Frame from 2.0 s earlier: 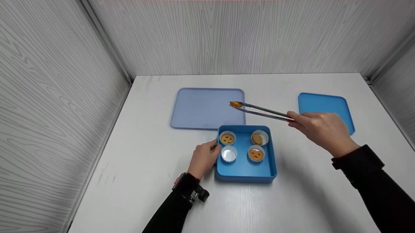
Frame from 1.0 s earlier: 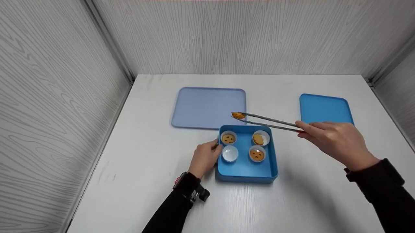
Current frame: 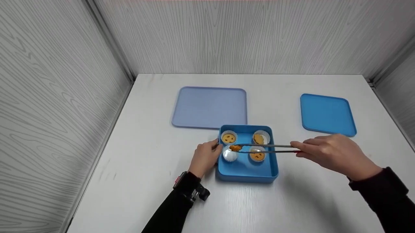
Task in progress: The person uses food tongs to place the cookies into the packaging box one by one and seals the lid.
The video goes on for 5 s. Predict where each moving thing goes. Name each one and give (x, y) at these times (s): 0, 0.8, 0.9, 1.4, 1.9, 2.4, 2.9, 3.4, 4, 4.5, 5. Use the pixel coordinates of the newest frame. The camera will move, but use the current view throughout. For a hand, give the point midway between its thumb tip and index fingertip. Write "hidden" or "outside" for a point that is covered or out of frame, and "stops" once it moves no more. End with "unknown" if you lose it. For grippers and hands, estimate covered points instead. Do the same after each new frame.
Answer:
metal tongs with red handles: (281, 149) (274, 149) (274, 150) (274, 149) (277, 150) (281, 147) (300, 127) (305, 122) (298, 131) (294, 139) (293, 145)
right hand: (292, 148) (283, 148) (282, 148) (283, 147) (287, 148) (292, 146) (312, 129) (315, 134) (305, 142) (300, 146) (296, 149)

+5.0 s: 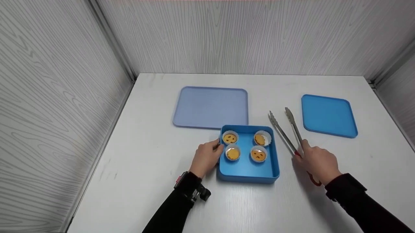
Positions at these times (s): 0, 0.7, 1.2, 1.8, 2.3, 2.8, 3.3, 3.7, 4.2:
blue square lid: (329, 116) (329, 116) (329, 116) (329, 116) (332, 120) (332, 123) (336, 114) (336, 105) (314, 98)
left hand: (220, 138) (219, 138) (219, 138) (219, 138) (219, 138) (219, 138) (219, 139) (219, 138) (216, 121)
right hand: (297, 150) (294, 144) (313, 129) (324, 135) (328, 138) (331, 139) (344, 116) (352, 103) (335, 93)

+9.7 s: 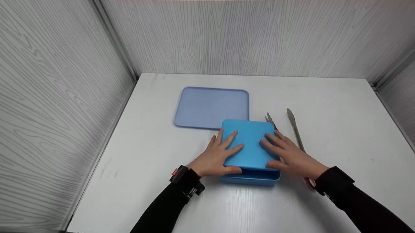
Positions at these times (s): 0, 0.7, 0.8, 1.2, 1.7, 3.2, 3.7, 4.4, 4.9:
right hand: (262, 148) (263, 162) (262, 161) (262, 161) (261, 162) (266, 160) (265, 163) (267, 163) (269, 146)

